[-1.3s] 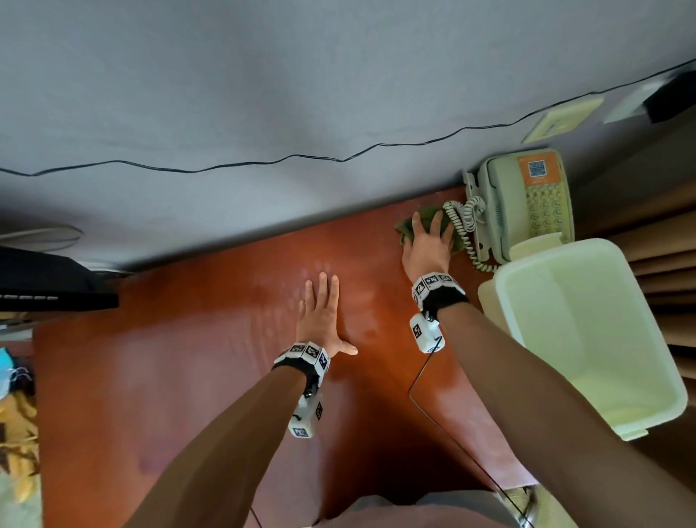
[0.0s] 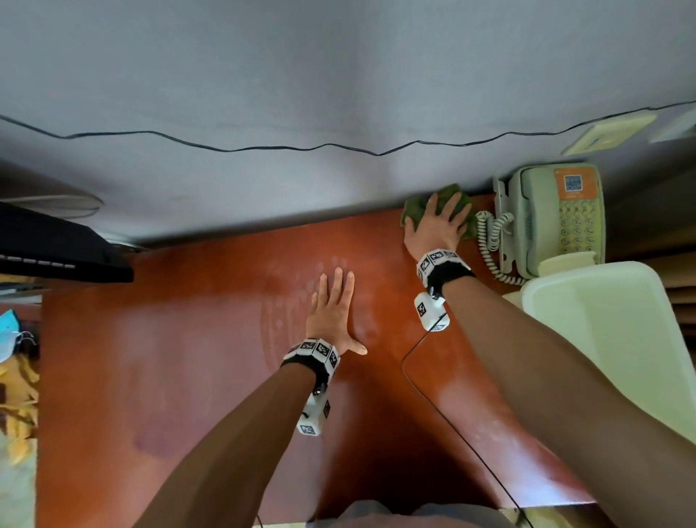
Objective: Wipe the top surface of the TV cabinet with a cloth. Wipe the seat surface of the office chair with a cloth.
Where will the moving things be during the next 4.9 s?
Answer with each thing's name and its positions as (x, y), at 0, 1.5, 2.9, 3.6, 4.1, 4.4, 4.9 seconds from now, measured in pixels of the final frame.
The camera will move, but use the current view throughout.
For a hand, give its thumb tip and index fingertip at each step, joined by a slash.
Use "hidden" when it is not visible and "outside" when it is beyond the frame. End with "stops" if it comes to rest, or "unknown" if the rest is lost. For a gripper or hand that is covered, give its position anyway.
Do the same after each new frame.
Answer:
green cloth: (437, 208) (379, 367) hidden hidden outside outside outside
left hand: (367, 354)/(349, 274) (348, 412)/(324, 337) unknown
right hand: (408, 223)/(435, 199) (395, 379)/(381, 351) unknown

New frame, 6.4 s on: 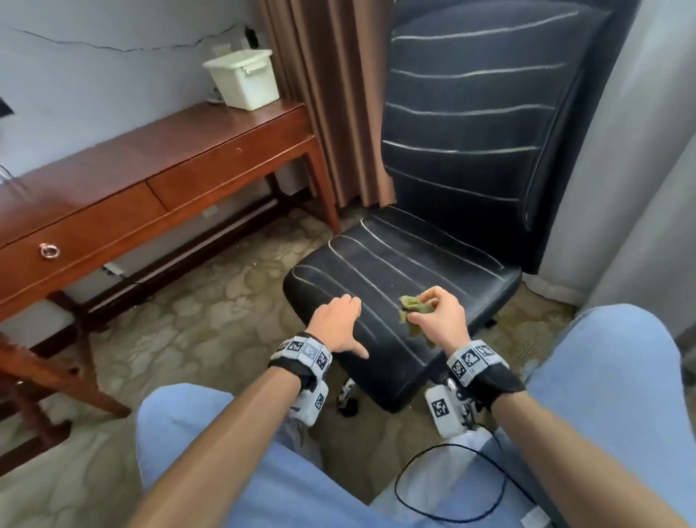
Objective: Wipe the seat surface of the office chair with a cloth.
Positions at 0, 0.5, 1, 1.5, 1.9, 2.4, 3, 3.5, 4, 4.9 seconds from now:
green cloth: (413, 312) (436, 278) (513, 265) (526, 276) (524, 295) (560, 295) (507, 322) (547, 288) (529, 290) (485, 316)
black office chair: (419, 256) (415, 262) (404, 260) (394, 263) (400, 262) (400, 264) (397, 265) (390, 266) stops
left hand: (371, 357)/(355, 317) (407, 390)/(396, 357) (445, 353)/(434, 323) (345, 333)/(327, 337) (340, 332)/(325, 327) (334, 336)/(326, 343) (338, 342)/(332, 340) (337, 340)/(338, 341) (370, 362)/(349, 338) (388, 370)/(351, 339)
right hand: (411, 317)/(421, 308) (428, 277)/(440, 268) (505, 270)/(515, 263) (532, 287)/(529, 282) (530, 309)/(526, 302) (559, 308)/(560, 300) (505, 334)/(507, 328) (549, 295)/(551, 286) (525, 303)/(527, 293) (486, 323)/(489, 313)

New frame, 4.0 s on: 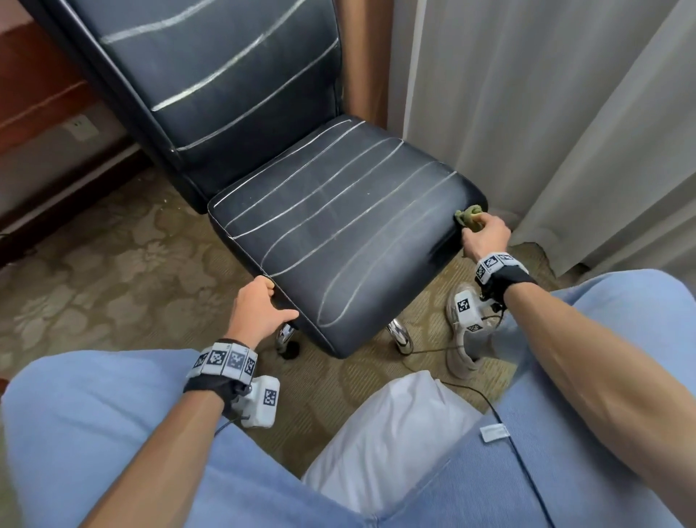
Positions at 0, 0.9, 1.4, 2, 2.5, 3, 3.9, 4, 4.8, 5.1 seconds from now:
green cloth: (470, 218) (424, 251) (433, 255) (386, 282) (432, 249) (427, 248) (400, 302) (386, 300) (365, 316) (407, 256)
left hand: (298, 313)/(272, 289) (318, 321)/(274, 289) (321, 322)/(283, 291) (322, 322)/(279, 287) (327, 321)/(283, 285) (331, 321)/(287, 287) (360, 317)/(311, 288) (361, 317)/(310, 288) (356, 313)/(311, 292) (360, 314)/(313, 294)
right hand: (466, 233)/(467, 221) (425, 259)/(428, 247) (433, 269)/(436, 261) (386, 282)/(385, 273) (440, 252)/(444, 241) (423, 268)/(426, 249) (399, 317)/(403, 312) (391, 310)/(396, 302) (387, 329)/(369, 317) (430, 268)/(410, 257)

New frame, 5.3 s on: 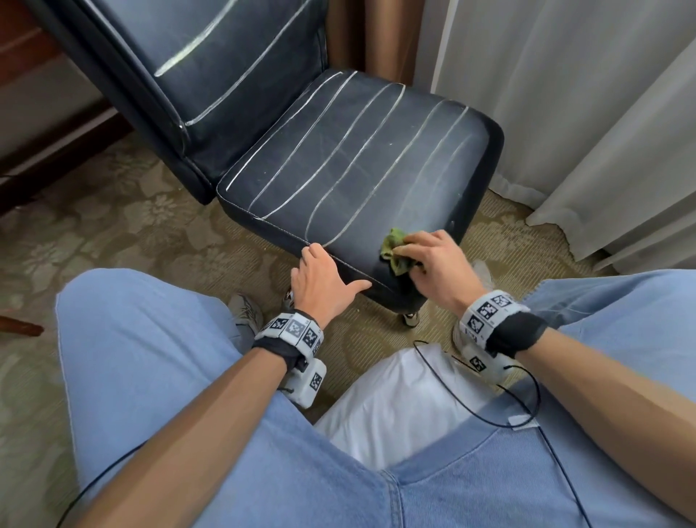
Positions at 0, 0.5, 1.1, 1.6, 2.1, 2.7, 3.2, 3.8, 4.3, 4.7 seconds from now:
green cloth: (395, 249) (339, 274) (415, 223) (343, 249) (473, 195) (344, 254) (486, 199) (376, 261) (291, 279) (309, 232)
black office chair: (329, 159) (337, 152) (337, 152) (344, 156) (349, 154) (358, 153) (351, 154) (345, 155) (342, 156) (339, 153)
left hand: (370, 280)/(323, 256) (329, 282)/(286, 250) (329, 279)/(290, 255) (314, 277)/(270, 242) (280, 251)/(243, 243) (273, 251)/(245, 246) (293, 257)/(243, 246) (271, 247)/(260, 252) (264, 264)/(267, 268) (264, 264)/(263, 264)
right hand: (420, 271)/(397, 255) (360, 287)/(342, 276) (410, 243)/(412, 226) (361, 267)/(347, 258) (480, 219)/(473, 206) (360, 275)/(346, 262) (497, 219)/(491, 205) (393, 287)/(377, 269) (314, 298)/(294, 287) (333, 246)/(311, 238)

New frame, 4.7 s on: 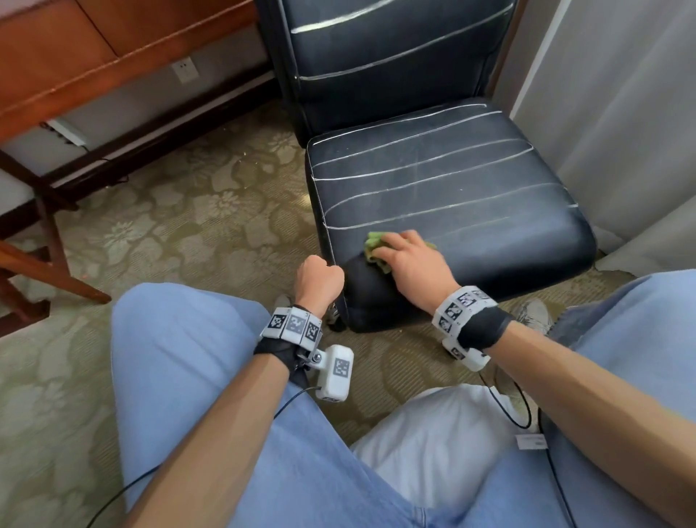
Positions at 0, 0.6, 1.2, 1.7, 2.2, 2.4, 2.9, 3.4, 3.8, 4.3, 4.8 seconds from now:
green cloth: (377, 249) (564, 195) (373, 253) (350, 256) (539, 192) (539, 172) (436, 205) (380, 266) (408, 225) (414, 234) (361, 275)
left hand: (330, 274)/(327, 274) (351, 258)/(328, 252) (328, 263)/(341, 258) (320, 260)/(332, 252) (336, 260)/(337, 261) (334, 259)/(341, 258) (336, 256)/(349, 249) (336, 254)/(340, 244) (331, 247)/(342, 254) (332, 243)/(342, 254) (331, 245)/(345, 248)
right hand: (399, 267)/(378, 255) (576, 214)/(558, 200) (391, 276)/(372, 275) (366, 281)/(347, 273) (547, 209)/(538, 202) (541, 187)/(535, 176) (438, 222)/(435, 217) (389, 283)/(365, 263) (417, 230)/(409, 216) (412, 257)/(421, 241) (369, 281)/(354, 274)

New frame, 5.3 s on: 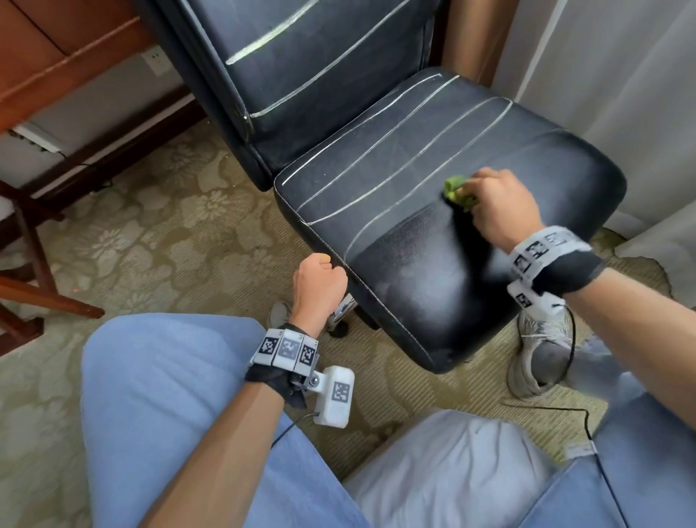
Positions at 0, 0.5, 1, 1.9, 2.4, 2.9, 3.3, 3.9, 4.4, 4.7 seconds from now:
green cloth: (458, 192) (368, 271) (334, 266) (368, 233) (424, 185) (407, 215) (361, 247) (482, 202) (585, 163) (574, 168)
black office chair: (411, 174) (413, 174) (414, 175) (412, 174) (410, 174) (411, 175) (426, 170) (422, 167) (433, 160) (436, 160)
left hand: (337, 273)/(337, 267) (323, 280)/(332, 255) (312, 285)/(324, 260) (384, 285)/(337, 261) (379, 285)/(329, 258) (368, 280)/(324, 253) (333, 262)/(299, 233) (411, 276)/(390, 211) (431, 302)/(425, 235) (415, 302)/(416, 237)
right hand: (481, 209)/(461, 198) (394, 284)/(376, 280) (354, 271)/(343, 270) (391, 243)/(373, 239) (451, 197)/(435, 192) (430, 236)/(416, 231) (391, 254)/(364, 245) (483, 227)/(483, 208) (600, 175)/(596, 178) (594, 189)/(581, 185)

